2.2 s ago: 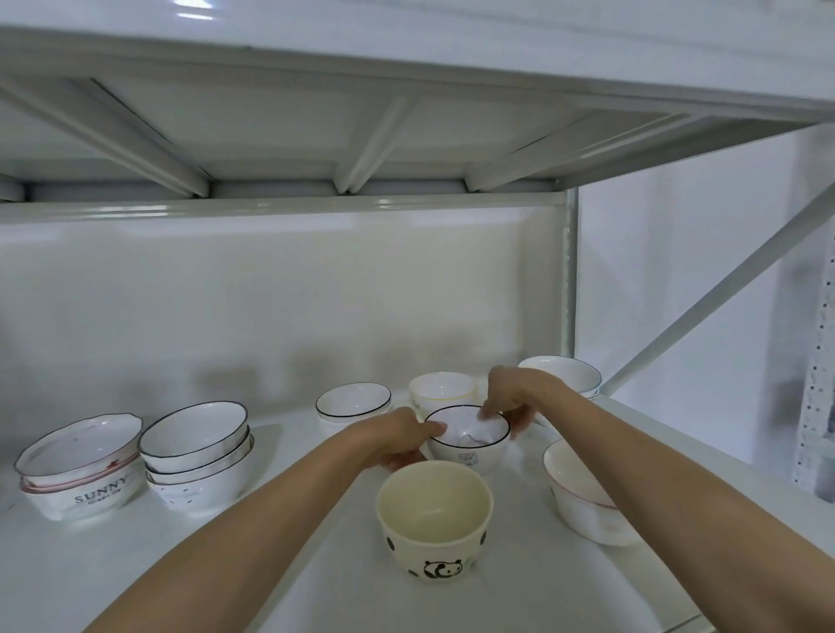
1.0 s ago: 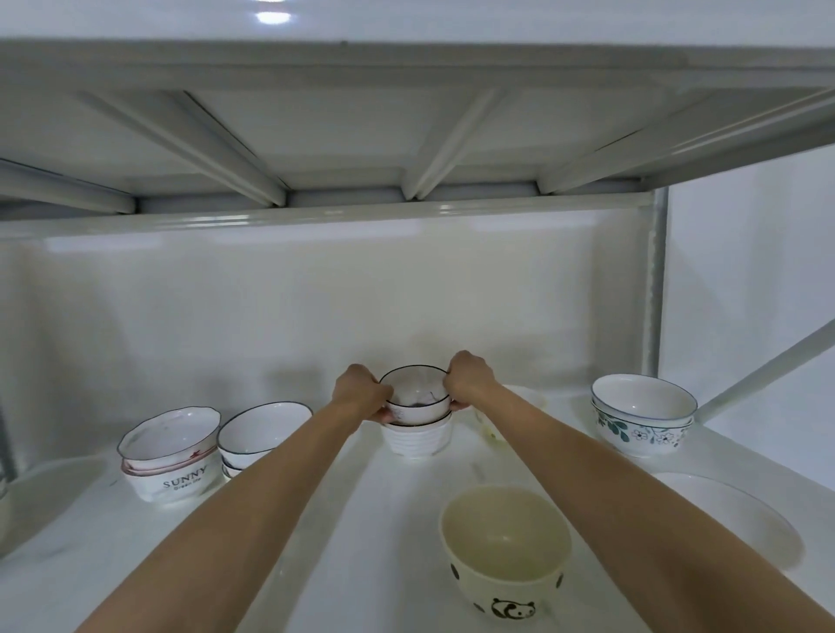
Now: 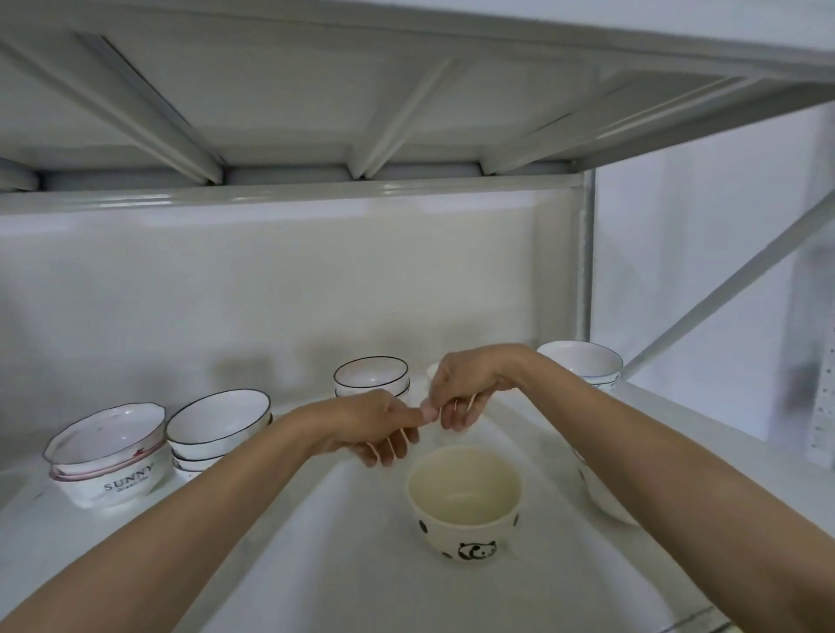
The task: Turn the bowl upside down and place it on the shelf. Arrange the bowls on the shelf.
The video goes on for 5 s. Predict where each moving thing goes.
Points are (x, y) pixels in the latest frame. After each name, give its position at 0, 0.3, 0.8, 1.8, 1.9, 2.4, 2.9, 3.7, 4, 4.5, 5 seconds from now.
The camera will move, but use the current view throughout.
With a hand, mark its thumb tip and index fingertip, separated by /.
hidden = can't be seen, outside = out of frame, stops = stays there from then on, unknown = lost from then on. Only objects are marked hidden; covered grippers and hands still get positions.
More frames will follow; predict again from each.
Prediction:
cream panda bowl: (465, 502) (466, 504) (468, 443) (471, 361) (472, 362) (485, 365) (482, 365) (482, 365) hidden hidden hidden
white bowl with pink rim: (600, 491) (600, 491) (600, 491) (600, 491) (600, 491) (600, 491) (600, 491) (571, 412) (498, 339) (466, 343) (466, 360)
left hand: (438, 409)/(417, 441) (449, 484)/(432, 516) (436, 437)/(444, 454) (446, 374)/(447, 369) (447, 374)/(447, 368) (467, 368)/(455, 357) (575, 407)/(556, 440) (537, 409)/(545, 422) (479, 340)/(473, 353) (459, 351)/(446, 355) (452, 358)/(439, 366)
right hand: (420, 413)/(437, 420) (471, 461)/(477, 472) (480, 416)/(487, 431) (499, 361)/(493, 360) (497, 369)/(495, 364) (506, 357)/(502, 357) (549, 386)/(557, 405) (585, 390)/(592, 408) (529, 334)/(528, 343) (497, 339)/(493, 340) (497, 351)/(497, 343)

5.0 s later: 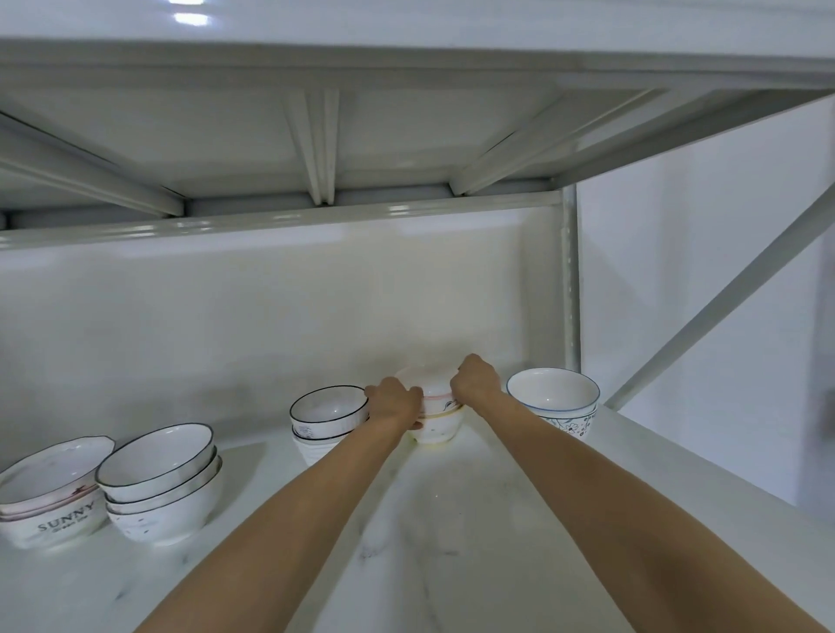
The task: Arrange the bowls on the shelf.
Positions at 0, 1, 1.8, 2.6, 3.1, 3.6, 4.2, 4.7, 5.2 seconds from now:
SUNNY bowl stack: (52, 492) (52, 492) (52, 492) (47, 493) (19, 511) (5, 517) stops
left hand: (413, 388)/(403, 397) (408, 441)/(408, 454) outside outside outside outside outside outside (145, 547)/(101, 527)
right hand: (463, 379)/(467, 371) (433, 407)/(432, 416) (73, 570)/(77, 571) (40, 471)/(93, 481) (15, 517)/(55, 508) outside/(42, 510) (16, 510)/(52, 507) outside/(15, 572) (315, 428)/(328, 458)

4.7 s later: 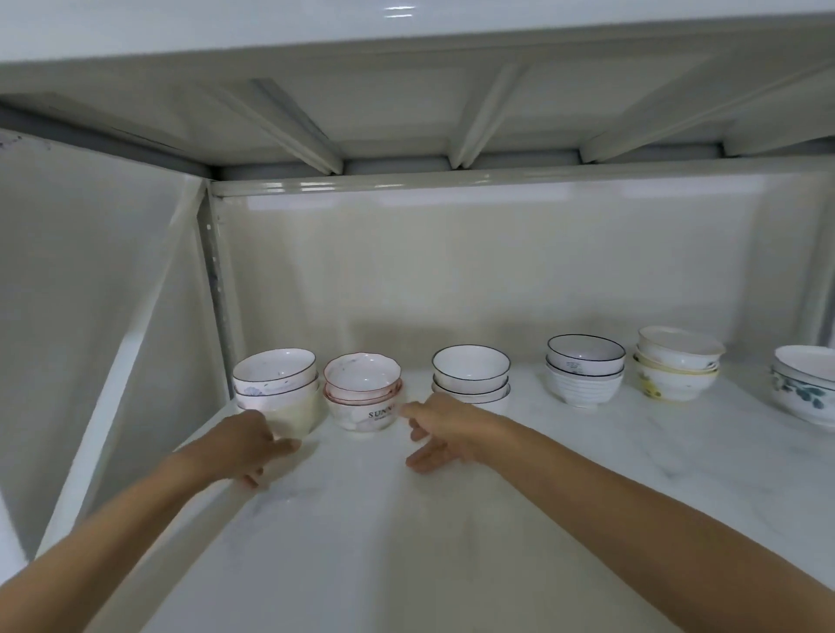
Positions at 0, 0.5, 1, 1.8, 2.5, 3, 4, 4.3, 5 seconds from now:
small white bowl with dark rim: (586, 354) (586, 354) (586, 354) (537, 367) stops
white bowl with pink rim: (680, 346) (680, 346) (680, 346) (680, 346) (680, 346) (680, 346) (662, 357) (634, 362) (622, 357)
ribbed white bowl with dark rim: (583, 386) (583, 386) (581, 388) (534, 403) stops
white bowl with yellow rim: (675, 380) (675, 380) (675, 380) (675, 380) (675, 380) (675, 380) (666, 392) (641, 400) (628, 393)
stack of three dark-rimmed bowls: (471, 378) (471, 378) (475, 381) (449, 381) stops
leaf-patterned bowl stack: (805, 384) (805, 384) (805, 384) (805, 384) (805, 384) (814, 385) (743, 384) (687, 383) (669, 379)
left hand: (300, 442)/(266, 463) (489, 428)/(433, 410) (517, 409)/(455, 380) (491, 405)/(425, 390) (547, 453)/(543, 460) (724, 401)/(630, 364) (713, 394)/(637, 365) (687, 399)/(610, 374) (690, 392)/(599, 379)
right hand: (400, 407)/(409, 425) (601, 364)/(602, 393) (590, 357)/(593, 368) (549, 375)/(545, 383) (640, 387)/(635, 396) outside (805, 388)/(803, 387) (749, 386)/(742, 384) (732, 376)/(730, 379)

